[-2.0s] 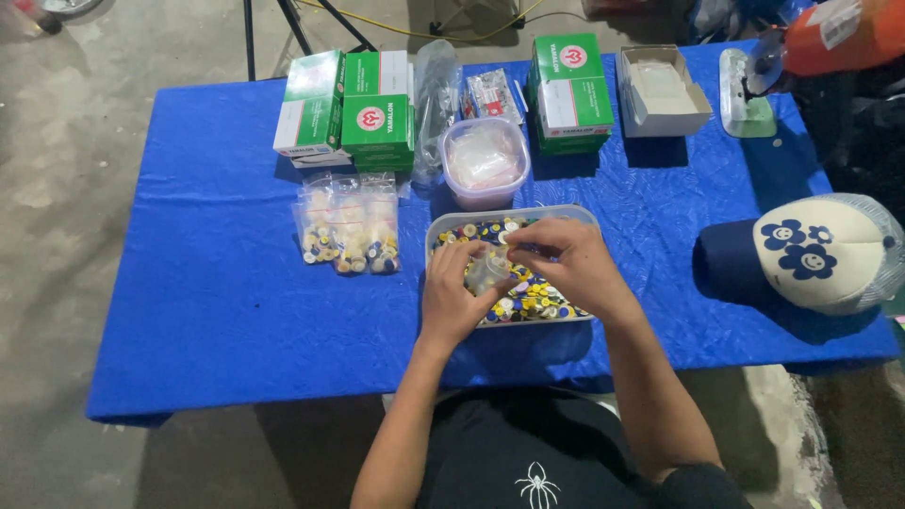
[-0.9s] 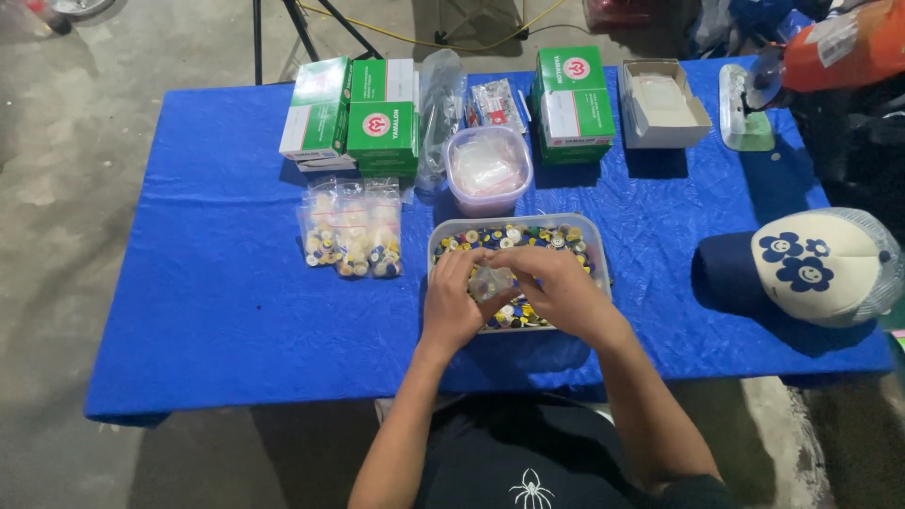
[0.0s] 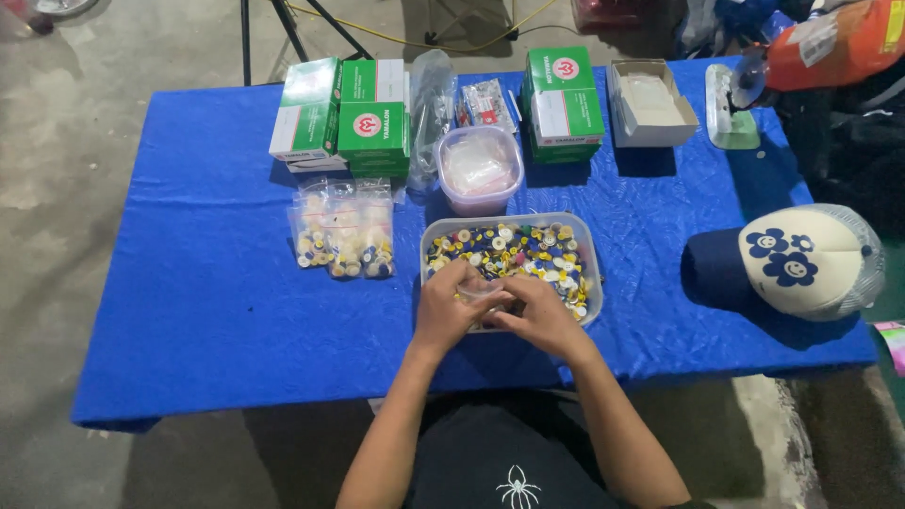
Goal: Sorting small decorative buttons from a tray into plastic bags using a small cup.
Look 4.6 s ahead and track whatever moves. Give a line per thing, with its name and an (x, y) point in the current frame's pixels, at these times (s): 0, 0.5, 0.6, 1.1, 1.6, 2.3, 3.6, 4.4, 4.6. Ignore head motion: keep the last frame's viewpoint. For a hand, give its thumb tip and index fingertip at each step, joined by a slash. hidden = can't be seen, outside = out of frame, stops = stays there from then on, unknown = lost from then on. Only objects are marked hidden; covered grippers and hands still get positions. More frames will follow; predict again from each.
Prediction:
small clear zip bag of buttons: (482, 294) (501, 265) (499, 262) (453, 263) (460, 258) (483, 266) (476, 280) (494, 260) (500, 258)
left hand: (510, 297)/(476, 290) (501, 279)/(490, 285) (500, 277)/(488, 283) (465, 264)/(455, 271) (467, 266)/(461, 242) (504, 281)/(481, 239) (497, 276)/(463, 280) (506, 282)/(483, 290) (501, 277)/(485, 282)
right hand: (485, 317)/(485, 291) (494, 296)/(504, 260) (495, 302)/(500, 258) (515, 265)/(508, 243) (498, 263)/(493, 252) (511, 239)/(506, 229) (479, 310)/(479, 261) (495, 286)/(496, 268) (500, 282)/(503, 272)

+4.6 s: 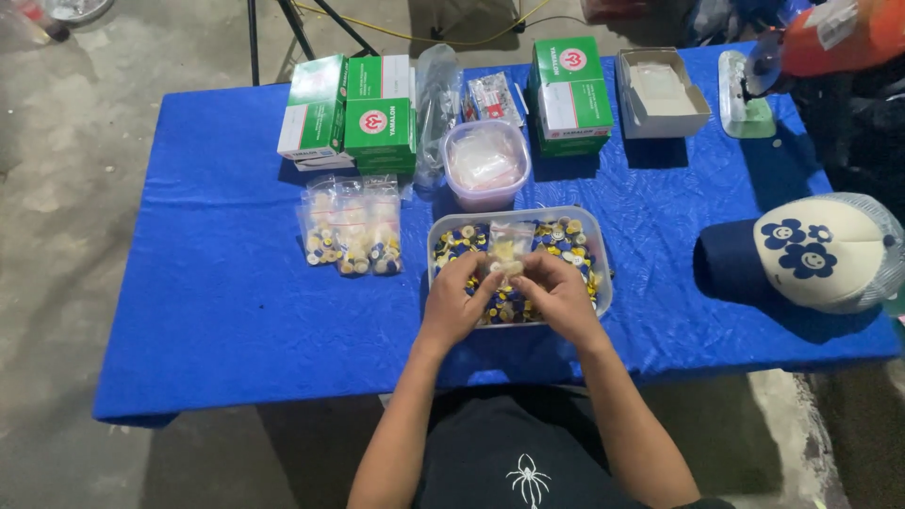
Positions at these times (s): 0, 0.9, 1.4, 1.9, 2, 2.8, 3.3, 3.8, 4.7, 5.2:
small clear zip bag of buttons: (508, 253) (504, 274) (507, 274) (507, 274) (500, 274) (474, 271) (467, 266) (480, 268) stops
left hand: (508, 273)/(492, 277) (507, 274)/(497, 283) (512, 280)/(499, 278) (515, 279)/(504, 277) (506, 276)/(496, 277) (475, 275)/(472, 278) (478, 272)/(469, 244) (505, 278)/(478, 243) stops
right hand: (508, 277)/(511, 267) (503, 279)/(504, 274) (510, 278)/(513, 280) (508, 279)/(508, 277) (502, 282)/(503, 274) (506, 271)/(502, 240) (535, 248)/(528, 218) (517, 271)/(506, 249) (525, 256)/(519, 246) (527, 253)/(520, 243)

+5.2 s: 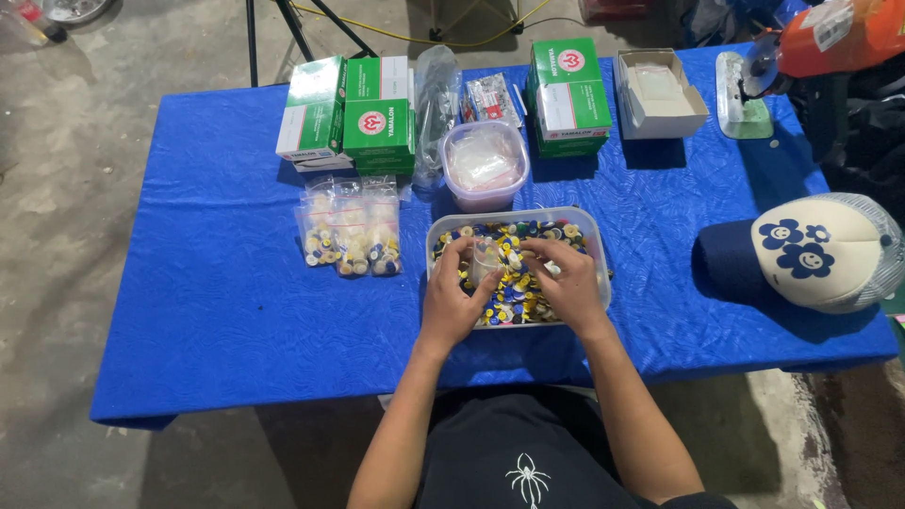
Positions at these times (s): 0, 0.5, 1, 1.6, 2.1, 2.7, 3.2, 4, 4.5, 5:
small clear zip bag of buttons: (484, 264) (490, 267) (489, 270) (490, 271) (484, 290) (501, 267) (490, 273) (500, 258) (503, 274) (473, 268)
left hand: (502, 273)/(475, 243) (509, 278)/(489, 252) (511, 279)/(491, 251) (509, 281)/(485, 261) (503, 286)/(475, 288) (510, 279)/(489, 278) (506, 275)/(493, 270) (505, 280)/(487, 287) (512, 282)/(507, 278) (491, 266)/(492, 261)
right hand: (525, 253)/(518, 243) (521, 245)/(511, 231) (501, 257)/(484, 245) (497, 263)/(493, 227) (483, 324)/(485, 265) (502, 289)/(507, 259) (504, 292)/(500, 272) (500, 292)/(507, 278) (506, 286)/(501, 277) (525, 266)/(523, 245)

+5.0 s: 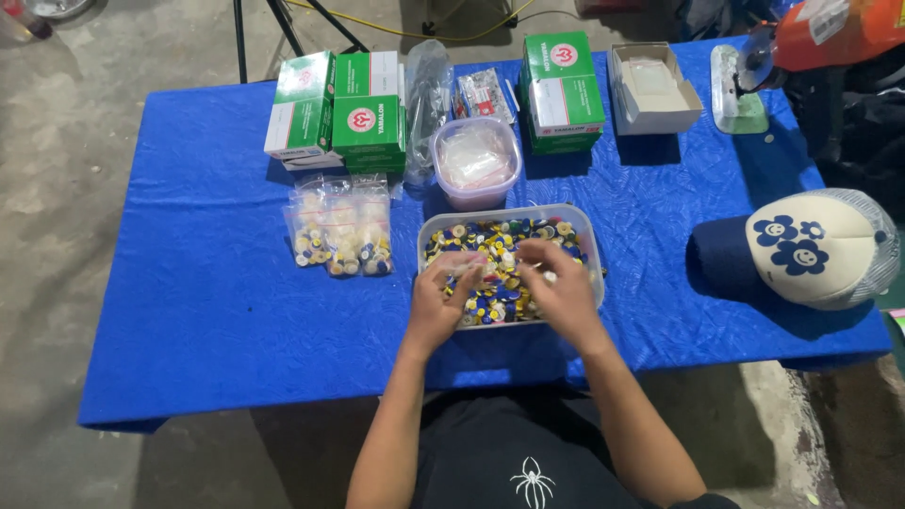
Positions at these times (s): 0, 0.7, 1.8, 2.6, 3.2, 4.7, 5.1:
small clear zip bag of buttons: (464, 269) (463, 275) (481, 272) (466, 275) (497, 267) (362, 240) (310, 248)
left hand: (482, 267)/(483, 262) (473, 279)/(461, 263) (503, 282)/(485, 249) (499, 279)/(467, 266) (505, 288)/(480, 258) (387, 252)/(382, 249) (309, 261)/(303, 255)
right hand: (517, 266)/(516, 244) (508, 245)/(502, 228) (513, 223)/(501, 222) (501, 267)/(489, 233) (498, 291)/(497, 255) (511, 273)/(502, 265) (505, 273)/(498, 266)

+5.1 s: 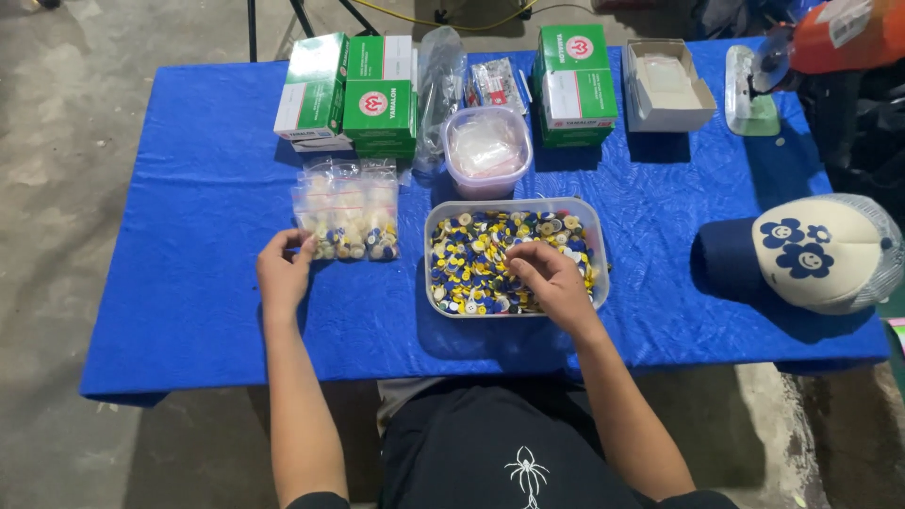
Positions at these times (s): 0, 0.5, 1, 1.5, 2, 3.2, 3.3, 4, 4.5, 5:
small empty clear zip bag: hidden hidden hidden hidden (507, 217) (507, 230) (510, 232) (518, 247) (514, 240) (504, 229)
left hand: (315, 240)/(308, 235) (325, 246)/(292, 225) (373, 244)/(351, 235) (504, 189)/(494, 136) (504, 245)/(508, 235) (512, 268)/(512, 254) (511, 266)/(512, 255) (493, 262)/(499, 249) (484, 256)/(484, 245) (494, 256)/(489, 240)
right hand: (512, 259)/(505, 252) (512, 260)/(504, 255) (512, 259)/(505, 252) (511, 261)/(504, 252) (511, 255)/(505, 250) (515, 256)/(515, 253) (514, 256)/(515, 255) (505, 263)/(512, 270) (502, 268)/(511, 277) (500, 273)/(507, 229)

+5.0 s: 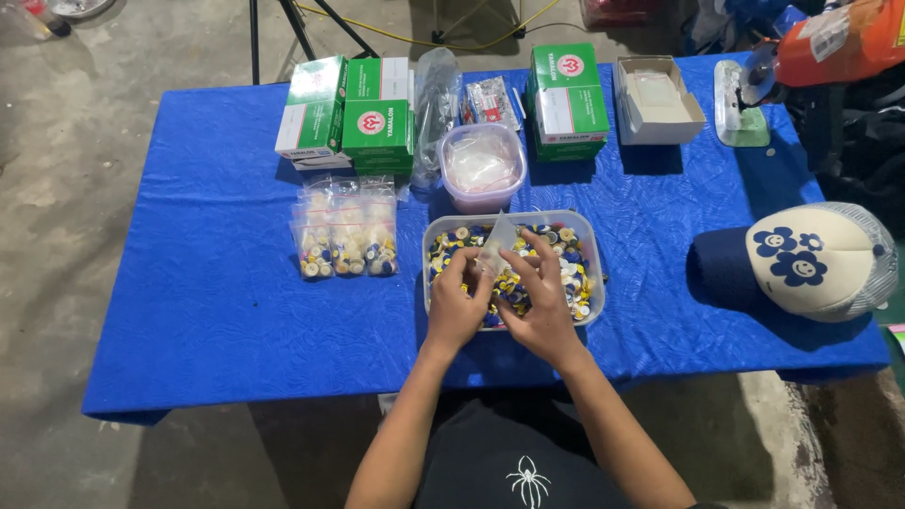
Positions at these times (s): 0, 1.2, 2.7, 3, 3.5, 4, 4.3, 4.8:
small empty clear zip bag: (498, 246) (505, 289) (502, 301) stops
left hand: (488, 273)/(483, 257) (517, 285)/(516, 273) (512, 285)/(507, 284) (514, 286)/(510, 285) (508, 278)/(513, 278) (515, 285)/(515, 285) stops
right hand: (494, 289)/(500, 247) (510, 279)/(514, 273) (511, 289)/(514, 294) (513, 288)/(515, 296) (511, 285)/(513, 291) stops

